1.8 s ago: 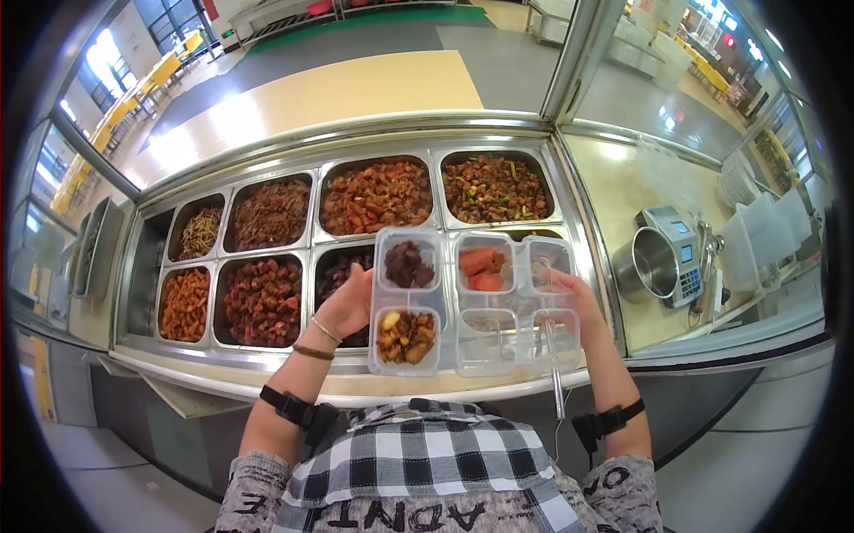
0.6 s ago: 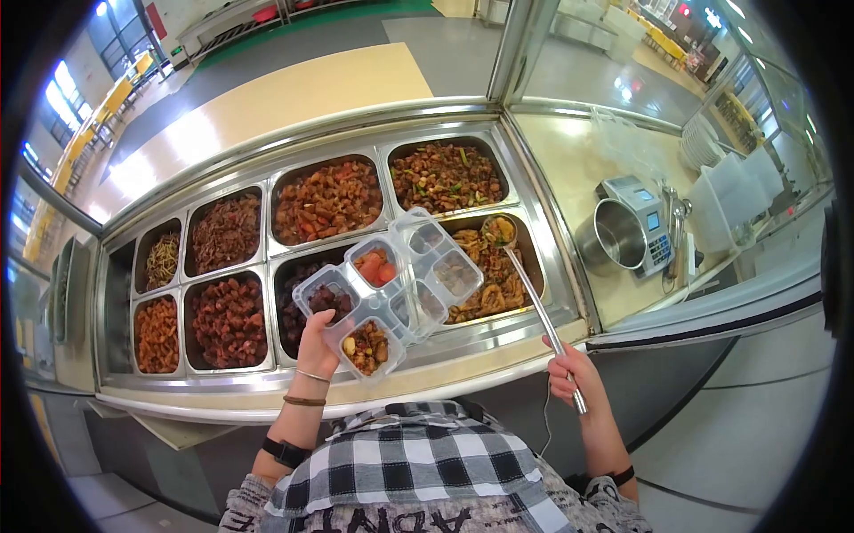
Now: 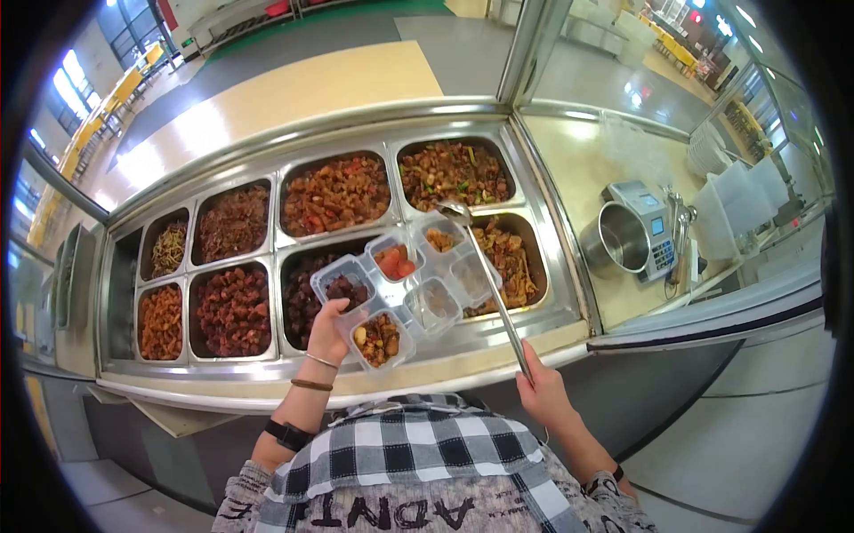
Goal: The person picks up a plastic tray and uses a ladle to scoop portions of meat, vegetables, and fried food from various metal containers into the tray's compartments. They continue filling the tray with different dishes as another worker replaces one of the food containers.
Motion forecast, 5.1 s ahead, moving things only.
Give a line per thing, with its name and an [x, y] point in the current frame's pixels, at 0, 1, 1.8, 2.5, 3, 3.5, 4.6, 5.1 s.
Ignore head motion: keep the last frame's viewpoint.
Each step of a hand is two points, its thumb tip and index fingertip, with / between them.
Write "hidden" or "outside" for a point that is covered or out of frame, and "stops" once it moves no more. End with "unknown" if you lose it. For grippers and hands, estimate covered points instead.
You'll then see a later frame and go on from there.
clear plastic six-compartment tray: [404, 290] [374, 295] [375, 297] [380, 294] [377, 295] [379, 294] [399, 296] [373, 299]
long-handled steel ladle: [496, 296] [535, 306] [541, 316] [535, 312] [535, 311] [529, 316] [496, 299] [521, 302]
left hand: [344, 302]/[352, 294] [311, 324]/[315, 308] [311, 326]/[316, 310] [316, 323]/[323, 307] [313, 323]/[318, 309] [315, 323]/[320, 308] [329, 318]/[339, 303] [306, 327]/[315, 312]
right hand: [522, 376]/[528, 341] [547, 352]/[547, 332] [550, 357]/[543, 336] [545, 354]/[545, 332] [544, 349]/[543, 329] [536, 355]/[532, 347] [530, 380]/[531, 342] [525, 337]/[526, 321]

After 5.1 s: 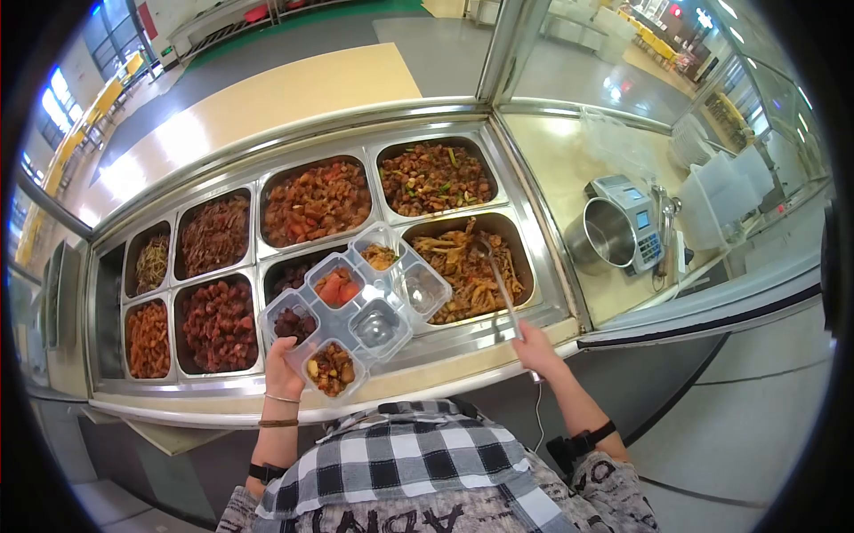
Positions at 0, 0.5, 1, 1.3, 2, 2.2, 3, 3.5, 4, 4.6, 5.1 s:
clear plastic six-compartment tray: [358, 308] [366, 310] [366, 314] [366, 312] [375, 314] [374, 311] [387, 308] [364, 317] [350, 322] [347, 318] [314, 341]
long-handled steel ladle: [508, 304] [521, 311] [506, 312] [504, 320] [504, 316] [518, 314] [492, 305] [500, 329] [474, 330] stops
left hand: [292, 340]/[299, 323] [301, 340]/[310, 325] [301, 343]/[309, 327] [301, 339]/[305, 328] [311, 340]/[315, 324] [312, 338]/[317, 322] [320, 331]/[327, 320] [297, 350]/[308, 333] [287, 359]/[294, 339] [286, 357]/[290, 338] [262, 387]/[268, 366]
right hand: [514, 339]/[514, 322] [534, 347]/[528, 338] [514, 351]/[507, 341] [510, 350]/[508, 349] [517, 339]/[508, 336] [540, 338]/[529, 333] [517, 382]/[512, 349] [496, 354]/[504, 326] outside outside [436, 418]/[429, 415]

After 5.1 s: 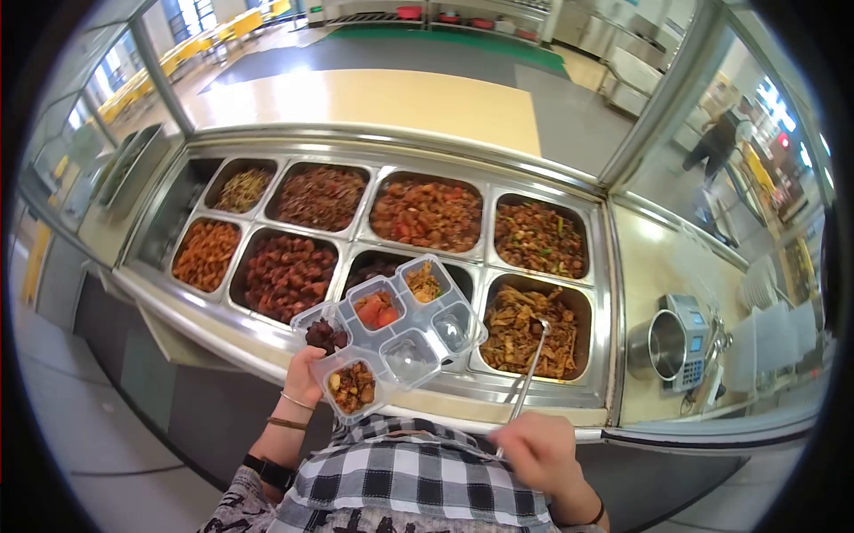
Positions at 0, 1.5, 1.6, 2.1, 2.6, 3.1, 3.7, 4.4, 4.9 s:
clear plastic six-compartment tray: [391, 333] [274, 345] [274, 345] [277, 343] [273, 344] [273, 342] [224, 335] [204, 313] [201, 309]
long-handled steel ladle: [527, 384] [527, 384] [527, 384] [490, 360] [531, 384] [513, 384] [462, 325] [327, 324] [322, 324]
left hand: [320, 351]/[333, 335] [231, 383]/[241, 369] [231, 383]/[241, 368] [236, 384]/[247, 369] [245, 389]/[255, 378] [245, 390]/[263, 381] [199, 388]/[210, 371] [172, 350]/[184, 342] [174, 345]/[186, 336]
right hand: [502, 438]/[496, 434] outside [370, 420]/[357, 393] [448, 377]/[455, 370] [492, 416]/[506, 406] [467, 428]/[469, 428] [435, 383]/[437, 376] [305, 363]/[314, 345] [303, 360]/[311, 350]

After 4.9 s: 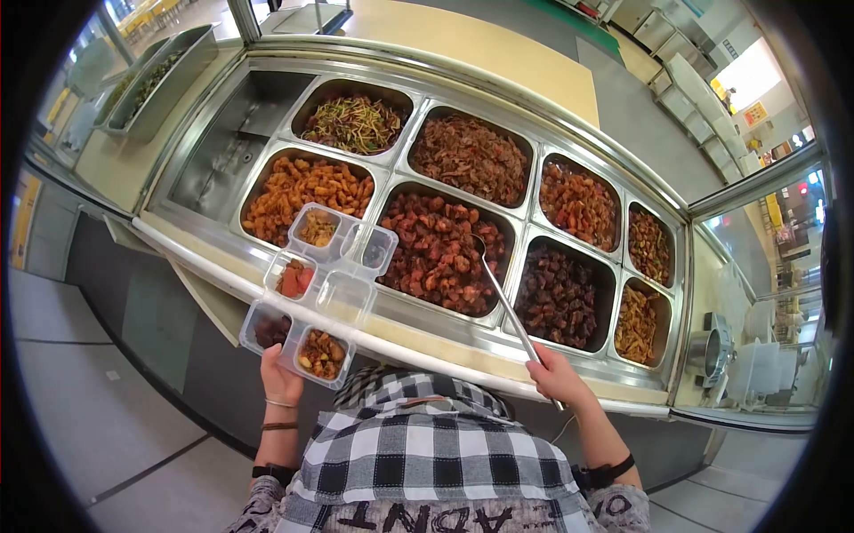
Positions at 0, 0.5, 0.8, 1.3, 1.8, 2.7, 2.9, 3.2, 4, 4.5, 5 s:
clear plastic six-compartment tray: [320, 289] [317, 286] [344, 282] [351, 277] [334, 291] [338, 282] [338, 281] [340, 277] [351, 274] [349, 278] [348, 281]
long-handled steel ladle: [511, 314] [520, 311] [530, 292] [485, 304] [502, 282] [513, 282] [502, 288] [516, 305] [501, 291] [520, 291] [524, 314]
left hand: [277, 347]/[289, 328] [267, 350]/[283, 329] [279, 341]/[295, 323] [290, 335]/[302, 311] [277, 350]/[294, 336] [282, 347]/[296, 325] [282, 345]/[298, 325] [281, 342]/[293, 319] [291, 331]/[300, 309] [289, 336]/[299, 311] [287, 338]/[301, 316]
right hand: [529, 364]/[526, 349] [552, 350]/[536, 344] [574, 357]/[554, 344] [532, 391]/[534, 356] [526, 346]/[530, 320] [533, 344]/[534, 322] [524, 351]/[528, 326] [538, 350]/[531, 344] [542, 383]/[538, 351] [544, 370]/[548, 340] [546, 361]/[536, 350]

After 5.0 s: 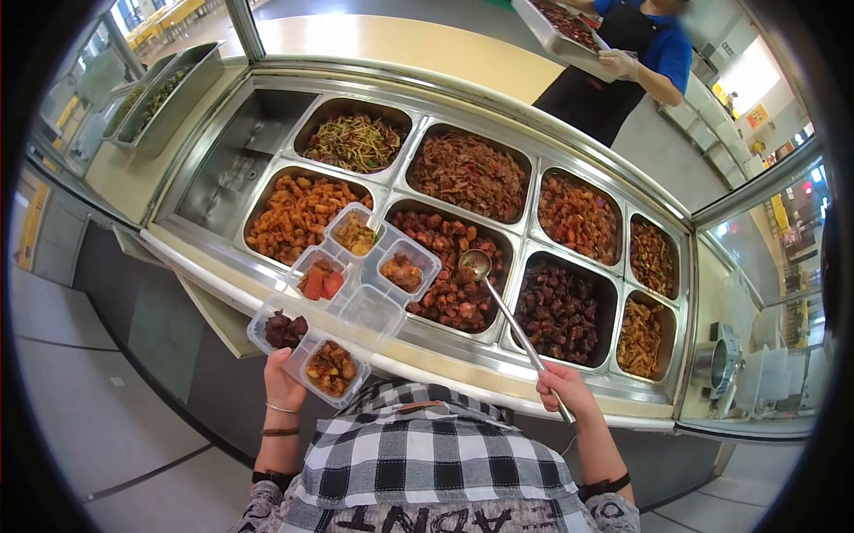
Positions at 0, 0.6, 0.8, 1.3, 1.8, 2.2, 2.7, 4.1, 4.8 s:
clear plastic six-compartment tray: [344, 297] [359, 291] [360, 293] [362, 299] [365, 302] [366, 303] [371, 279] [393, 192] [392, 208]
long-handled steel ladle: [518, 330] [503, 303] [491, 312] [534, 282] [533, 239] [537, 235] [550, 234] [501, 266] [531, 244]
left hand: [285, 351]/[299, 330] [299, 343]/[311, 323] [297, 344]/[310, 323] [296, 347]/[310, 327] [297, 348]/[313, 331] [299, 348]/[311, 330] [302, 324]/[317, 306] [344, 234]/[354, 232] unknown
right hand: [540, 377]/[531, 366] [540, 397]/[536, 365] [529, 404]/[533, 370] [537, 332]/[545, 306] [537, 275]/[544, 258] [544, 253]/[541, 254] [577, 265]/[564, 253] [530, 363]/[535, 325] [527, 271]/[528, 254]

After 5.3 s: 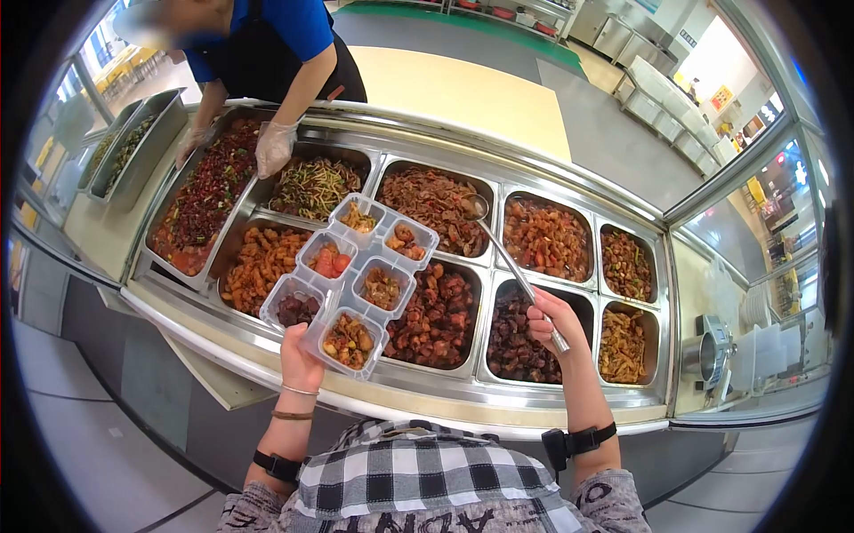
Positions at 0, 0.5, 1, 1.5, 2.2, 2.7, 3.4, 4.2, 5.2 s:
clear plastic six-compartment tray: [352, 273] [349, 248] [346, 251] [338, 259] [365, 286] [373, 293] [376, 295] [385, 296] [479, 365]
long-handled steel ladle: [515, 272] [486, 298] [485, 288] [499, 316] [485, 363] [469, 363] [472, 360] [485, 356] [485, 356]
left hand: [301, 327]/[315, 319] [303, 296]/[312, 291] [299, 303]/[310, 296] [291, 322]/[301, 304] [302, 346]/[318, 329] [307, 348]/[330, 338] [309, 350]/[333, 340] [315, 349]/[335, 336] [390, 390]/[416, 380]
right hand: [538, 297]/[525, 284] [520, 385]/[511, 345] [504, 394]/[508, 357] [506, 400]/[515, 366] [498, 406]/[499, 393] [471, 386]/[482, 384] [467, 372]/[473, 376] [473, 299]/[480, 301] [552, 457]/[543, 466]

